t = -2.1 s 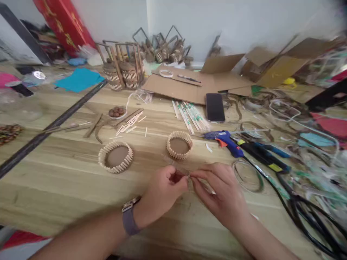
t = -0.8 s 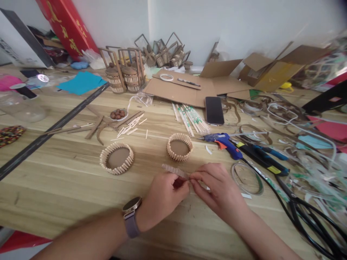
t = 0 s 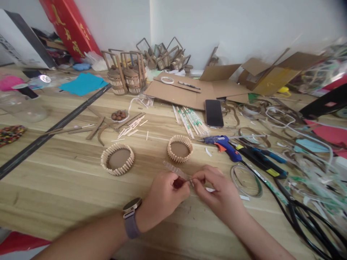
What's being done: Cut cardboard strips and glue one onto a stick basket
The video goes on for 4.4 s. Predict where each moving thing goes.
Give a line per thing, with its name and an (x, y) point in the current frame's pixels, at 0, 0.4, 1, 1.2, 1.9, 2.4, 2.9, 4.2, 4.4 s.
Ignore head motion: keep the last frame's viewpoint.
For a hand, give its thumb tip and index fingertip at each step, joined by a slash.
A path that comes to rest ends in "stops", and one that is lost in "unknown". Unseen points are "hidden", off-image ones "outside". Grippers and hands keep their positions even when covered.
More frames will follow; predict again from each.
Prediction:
brown cardboard strip: (184, 176) (184, 176) (182, 169) (188, 168) (178, 158) (193, 154) (186, 170) (183, 172) (182, 171)
long white tape backing piece: (209, 190) (207, 185) (202, 168) (221, 150) hidden hidden hidden hidden hidden
short white tape backing piece: hidden hidden hidden hidden hidden (203, 167) (191, 176) (197, 176) (195, 173)
left hand: (186, 183)/(184, 192) (186, 180)/(182, 190) (181, 172)/(179, 181) (178, 168)/(175, 175) (172, 158)/(175, 154) (169, 161)/(182, 155) (189, 178)/(186, 182) (187, 184)/(187, 190) (187, 184)/(187, 192)
right hand: (196, 177)/(195, 186) (192, 179)/(190, 180) (210, 163)/(210, 170) (225, 153)/(225, 153) (194, 171)/(196, 181) (203, 166)/(204, 179) (193, 177)/(192, 186) (198, 184)/(194, 183) (198, 184)/(193, 181)

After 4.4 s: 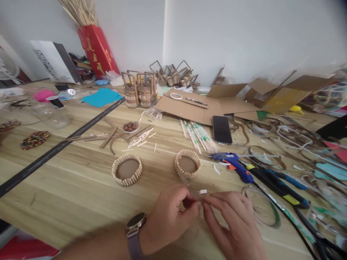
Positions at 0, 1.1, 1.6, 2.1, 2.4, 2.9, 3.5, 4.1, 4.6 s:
brown cardboard strip: (190, 188) (189, 182) (177, 170) (183, 175) (182, 178) (176, 187) (176, 180) (179, 185) (179, 187)
short white tape backing piece: (203, 191) (198, 188) (224, 164) hidden hidden hidden hidden hidden hidden
left hand: (195, 203)/(195, 211) (194, 203)/(195, 211) (186, 182)/(191, 182) (185, 179)/(192, 183) (195, 197)/(198, 174) (196, 204)/(197, 172) (194, 199)/(194, 172) (191, 199)/(196, 178) (192, 201)/(198, 182)
right hand: (206, 203)/(201, 200) (206, 201)/(200, 203) (227, 173)/(225, 168) (201, 194)/(196, 197) (201, 196)/(199, 203) (203, 201)/(202, 204) (204, 199)/(202, 202) (201, 199)/(197, 201) (202, 199)/(199, 203)

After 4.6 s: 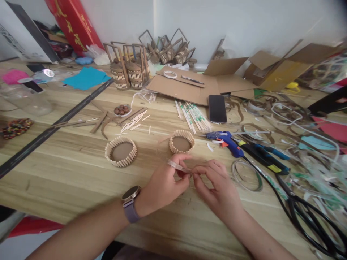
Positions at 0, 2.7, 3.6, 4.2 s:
brown cardboard strip: (173, 165) hidden (197, 173) (219, 174)
round stick basket with cardboard band: (182, 142) (187, 150) (176, 195) (172, 190)
left hand: (185, 176)/(192, 159) (185, 154)/(181, 157) (204, 185)/(189, 184) (186, 170)/(178, 179)

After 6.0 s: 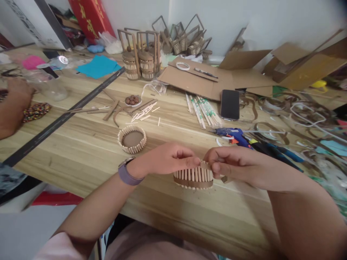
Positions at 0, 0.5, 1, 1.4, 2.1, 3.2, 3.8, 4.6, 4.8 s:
brown cardboard strip: (216, 160) (206, 166) (207, 166) (206, 164) (205, 158) (207, 164) (209, 167) (210, 169) (208, 170)
round stick basket with cardboard band: (194, 175) (194, 176) (194, 176) (193, 174) (189, 167) (193, 174) (198, 168) (199, 171) (201, 172)
left hand: (207, 164)/(189, 171) (203, 160)/(184, 169) (209, 163)/(186, 171) (206, 168)/(194, 172) (199, 160)/(189, 166) (199, 166)/(189, 170) (212, 170)/(194, 172) (206, 172)/(192, 174) (204, 173)/(196, 171)
right hand: (209, 167)/(215, 175) (208, 169)/(216, 176) (206, 167)/(216, 176) (204, 167)/(213, 174) (208, 157)/(206, 166) (212, 161)/(208, 169) (212, 163)/(204, 158) (217, 165)/(213, 173) (213, 166)/(216, 179)

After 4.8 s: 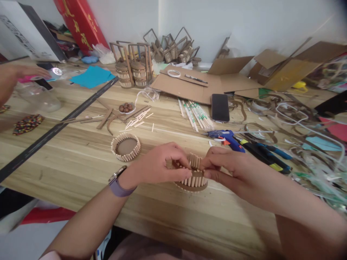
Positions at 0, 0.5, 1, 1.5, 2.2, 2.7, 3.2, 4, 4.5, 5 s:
brown cardboard strip: (198, 173) (198, 167) (200, 171) (199, 172) (199, 164) (195, 156) (197, 170) (199, 174) stops
round stick basket with cardboard band: (191, 176) (188, 171) (187, 178) (189, 178) (185, 173) (183, 166) (184, 179) (188, 180) (189, 177) (190, 174)
left hand: (194, 177)/(187, 175) (194, 171)/(182, 177) (198, 178)/(182, 180) (195, 177)/(185, 178) (190, 164)/(180, 174) (186, 156)/(176, 165) (191, 171)/(181, 177) (194, 175)/(188, 180) (196, 178)/(188, 179) (195, 175)/(186, 181)
right hand: (203, 169)/(207, 182) (202, 167)/(203, 166) (206, 164)/(197, 168) (204, 163)/(207, 178) (222, 172)/(231, 180) (236, 179)/(244, 188) (202, 165)/(206, 167) (203, 173)/(196, 171) (200, 175)/(201, 183) (204, 171)/(196, 174)

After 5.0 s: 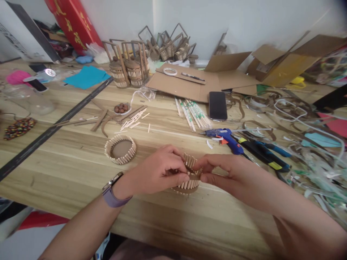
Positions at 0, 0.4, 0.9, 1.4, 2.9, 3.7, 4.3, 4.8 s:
brown cardboard strip: (195, 177) (195, 177) (192, 178) (196, 176) (207, 161) (201, 166) (194, 175) (192, 178)
round stick basket with cardboard band: (186, 177) (187, 177) (185, 180) (185, 177) (180, 167) (182, 172) (185, 179) (188, 181)
left hand: (191, 178)/(181, 184) (191, 180)/(183, 186) (195, 181)/(186, 184) (192, 176)/(183, 182) (186, 164)/(172, 176) (188, 170)/(174, 181) (191, 182)/(178, 189) (187, 163)/(192, 173)
right hand: (200, 173)/(192, 176) (200, 173)/(197, 180) (196, 176)/(194, 184) (206, 171)/(195, 172) unknown

